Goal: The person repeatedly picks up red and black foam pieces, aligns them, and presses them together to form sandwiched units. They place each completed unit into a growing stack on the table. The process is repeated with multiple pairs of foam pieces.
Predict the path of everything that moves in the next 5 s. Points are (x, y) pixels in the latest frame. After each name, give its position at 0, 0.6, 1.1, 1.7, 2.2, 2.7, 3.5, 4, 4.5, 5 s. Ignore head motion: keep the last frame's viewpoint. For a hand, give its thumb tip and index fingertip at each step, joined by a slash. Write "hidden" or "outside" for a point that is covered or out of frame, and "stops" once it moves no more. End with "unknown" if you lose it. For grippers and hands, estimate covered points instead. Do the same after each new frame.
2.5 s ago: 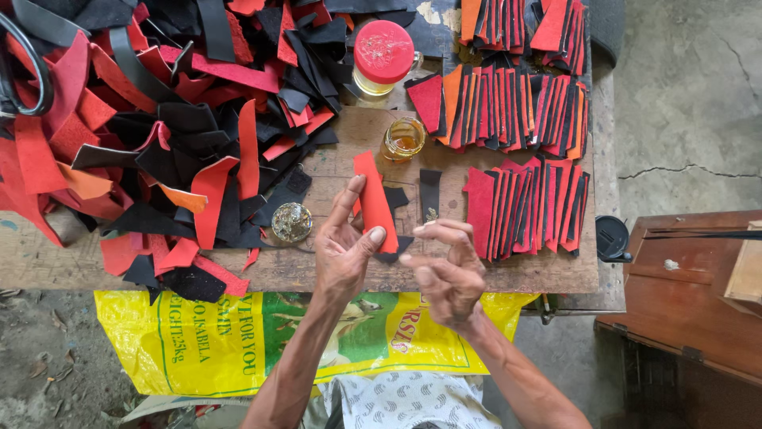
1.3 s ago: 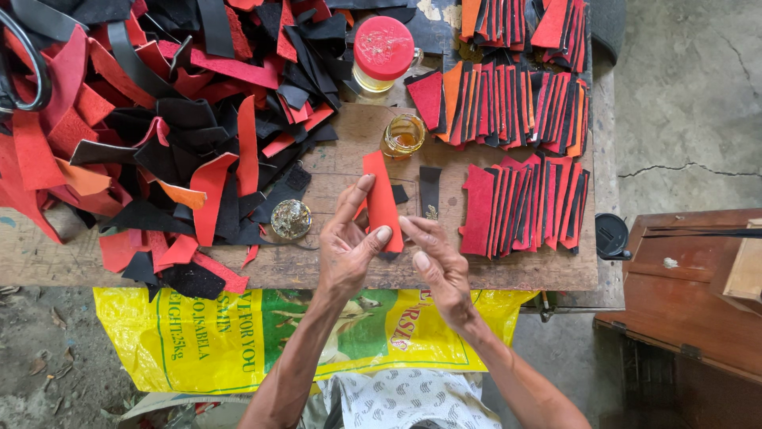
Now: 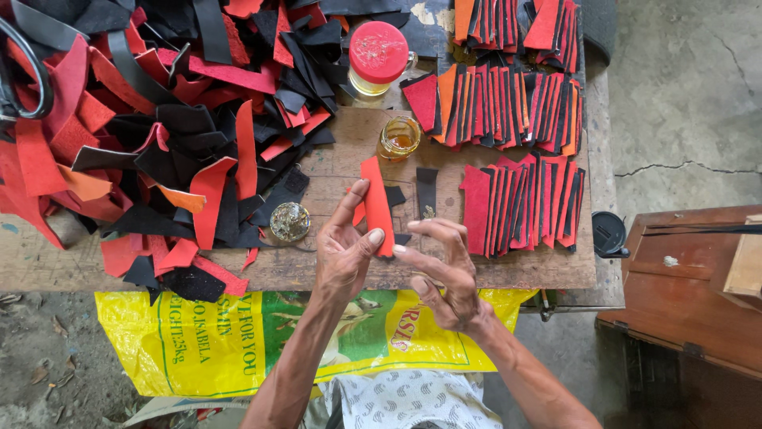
orange-red tapered foam strip: (376, 206) (370, 204) (366, 198) (367, 198) (358, 209) (317, 154) (323, 166) stops
glue-stained black foam strip: (426, 194) (426, 194) (426, 194) (426, 194) (426, 194) (428, 195) (339, 189) (344, 171) stops
joined orange and black foam unit: (395, 199) (395, 199) (395, 199) (395, 199) (395, 199) (395, 199) (372, 223) (409, 221) stops
glue-crusted jar lid: (289, 222) (289, 222) (289, 222) (289, 222) (289, 222) (289, 222) (289, 222) (290, 223) (291, 224) (370, 237)
left hand: (380, 236)/(364, 184) (383, 232)/(356, 180) (380, 225)/(350, 175) (379, 224)/(349, 175) (351, 220)/(352, 186) (309, 173)/(311, 155) (330, 175)/(327, 141) (331, 143)/(325, 99) (296, 245)/(286, 199) (375, 261)/(362, 196)
right hand: (413, 280)/(400, 253) (415, 280)/(410, 263) (448, 268)/(401, 227) (437, 275)/(399, 234) (451, 203)/(458, 170) (446, 181)/(455, 134) (380, 218)/(400, 163) (415, 207)/(428, 164) (430, 231)/(411, 199) (398, 266)/(383, 227)

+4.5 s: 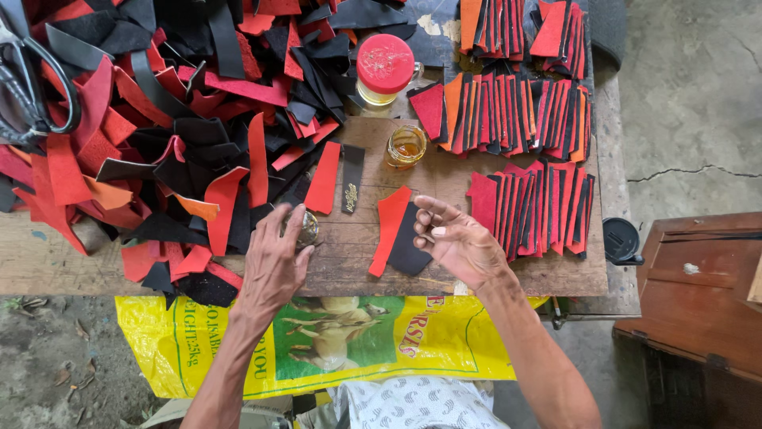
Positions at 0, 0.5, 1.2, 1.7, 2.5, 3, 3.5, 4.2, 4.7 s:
glue-crusted jar lid: (304, 228) (379, 239) (394, 247) (366, 236) (406, 136) (413, 129) (440, 148) (442, 177) (444, 182)
small glass glue jar: (405, 148) (405, 148) (405, 148) (405, 148) (405, 148) (410, 147) (424, 163) (426, 191) (426, 195)
small pointed black foam scrap: hidden hidden (381, 280) (405, 266) (407, 345) stops
left hand: (309, 248)/(300, 204) (386, 264)/(372, 200) (388, 260)/(394, 239) (375, 254)/(355, 210) (419, 155)/(395, 112) (413, 159)/(396, 92) (438, 185)/(421, 127) (452, 211)/(448, 158) (447, 214)/(445, 164)
right hand: (440, 235)/(421, 203) (408, 269)/(393, 230) (398, 261)/(411, 239) (395, 246)/(414, 210) (412, 339)/(398, 266) (414, 159)/(423, 90) (427, 169)/(451, 97) (445, 183)/(461, 129) (450, 214)/(457, 165)

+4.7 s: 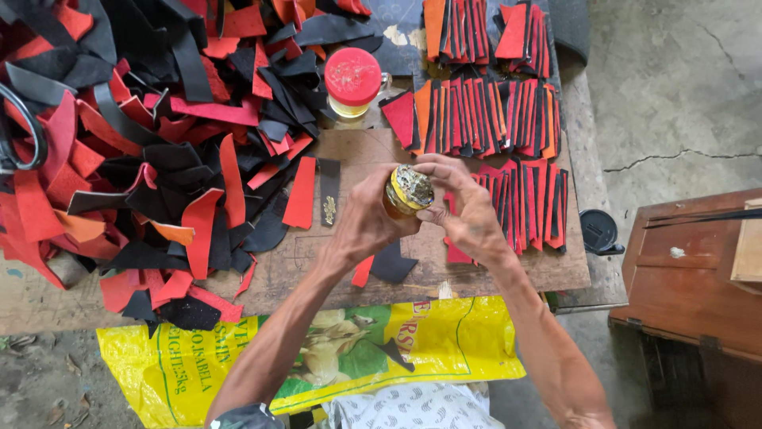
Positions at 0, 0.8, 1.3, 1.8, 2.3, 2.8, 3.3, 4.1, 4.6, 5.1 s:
glue-crusted jar lid: (411, 187) (371, 134) stops
small glass glue jar: (400, 201) (372, 146) (366, 145) stops
crimson foam piece: (457, 244) (457, 244) (457, 244) (489, 208) (487, 217) (434, 329) (395, 306) (381, 270) (395, 265) (398, 257)
notched black foam piece: hidden hidden hidden hidden (445, 203) (418, 265) (415, 278) (435, 244) (429, 245) (427, 241)
left hand: (415, 217)/(407, 169) (393, 150)/(360, 121) (464, 257)/(473, 223) (451, 259)/(476, 227) (431, 206)/(441, 185) (408, 237)/(402, 208) (396, 250)/(405, 254) (398, 254)/(395, 221) (400, 273)/(403, 219) (399, 268)/(401, 214)
right hand: (414, 217)/(414, 169) (496, 226)/(507, 220) (503, 236)/(509, 200) (492, 240)/(500, 204) (479, 250)/(486, 209) (431, 267)/(436, 226) (413, 280)/(421, 232) (434, 280)/(438, 238) (429, 279)/(433, 234) (440, 260)/(433, 230)

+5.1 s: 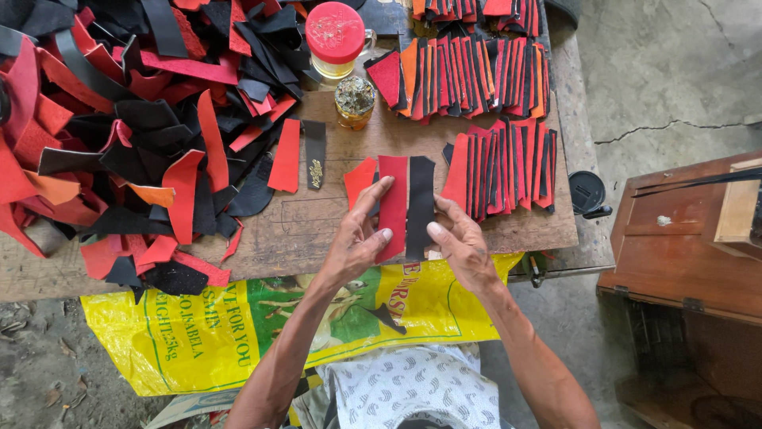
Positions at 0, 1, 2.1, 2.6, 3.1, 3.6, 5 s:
crimson foam piece: (392, 207) (390, 203) (390, 202) (382, 194) stops
right hand: (433, 226)/(425, 197) (416, 240)/(424, 191) (415, 237)/(425, 188) (413, 235)/(416, 201) (412, 237)/(416, 199) (412, 240)/(417, 201) (406, 242)/(412, 208)

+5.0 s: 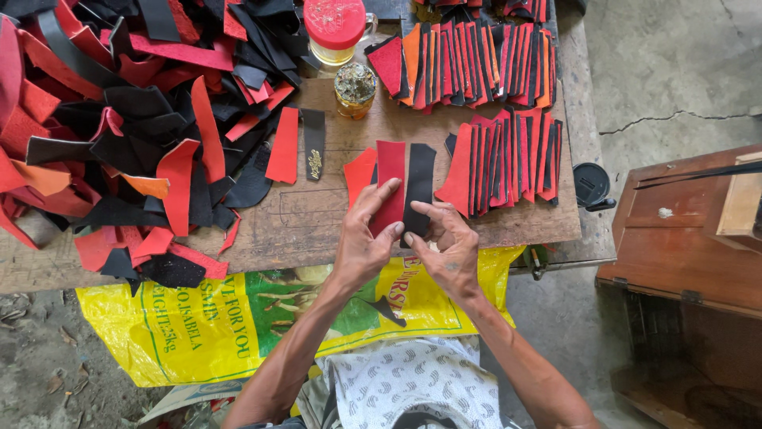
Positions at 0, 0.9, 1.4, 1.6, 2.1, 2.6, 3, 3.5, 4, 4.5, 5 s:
crimson foam piece: (388, 188) (387, 204) (389, 219) (393, 241) (393, 232) (395, 245) (392, 242) (394, 242) (390, 242) (387, 248) (383, 247)
notched black foam piece: (418, 193) (417, 206) (415, 223) (420, 238) (421, 231) (422, 241) (418, 242) (424, 240) (418, 239) (414, 246) (407, 246)
left hand: (400, 229)/(397, 180) (397, 228)/(395, 192) (395, 246)/(394, 205) (403, 252)/(399, 216) (404, 245)/(398, 208) (404, 242)/(399, 211) (402, 241)/(397, 208) (400, 226)/(394, 197) (398, 227)/(390, 197) (397, 228)/(391, 197) (391, 221)/(385, 196)
right hand: (408, 237)/(414, 203) (412, 234)/(410, 205) (413, 248)/(411, 215) (420, 253)/(417, 227) (419, 249)/(419, 222) (420, 246)/(419, 220) (414, 244)/(416, 219) (419, 229)/(420, 203) (414, 230)/(417, 204) (410, 236)/(413, 204) (408, 225)/(408, 204)

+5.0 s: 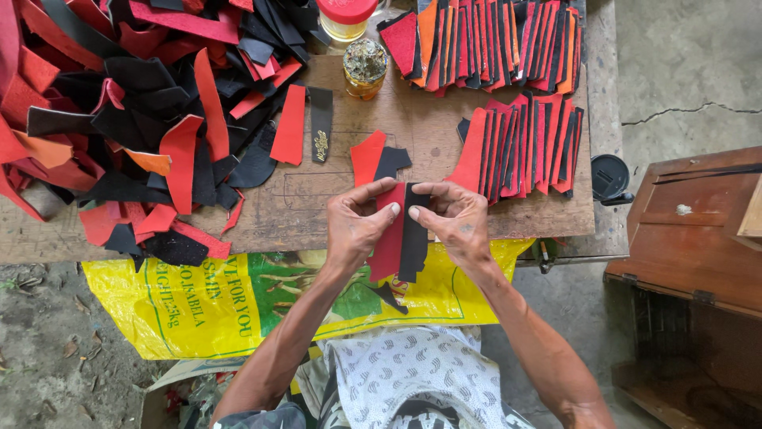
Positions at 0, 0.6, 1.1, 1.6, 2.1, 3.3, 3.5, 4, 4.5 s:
crimson foam piece: (388, 232) (390, 237) (387, 242) (382, 248) (382, 250) (401, 227) (399, 229) (395, 206) (380, 168)
notched black foam piece: (413, 232) (415, 238) (412, 242) (408, 247) (407, 248) (427, 225) (426, 228) (422, 201) (406, 140)
left hand: (398, 206)/(392, 181) (396, 201)/(392, 188) (393, 202)/(389, 190) (392, 208)/(391, 198) (397, 206)/(396, 200) (407, 181)/(399, 153) (405, 181)/(400, 162) (395, 162)/(387, 146) (441, 177)/(448, 151)
right hand: (415, 212)/(416, 190) (415, 202)/(413, 188) (412, 204)/(410, 192) (408, 209)/(408, 199) (413, 214)/(419, 186) (423, 191)/(417, 183) (422, 191)/(413, 183) (414, 210)/(407, 198) (525, 184)/(526, 156)

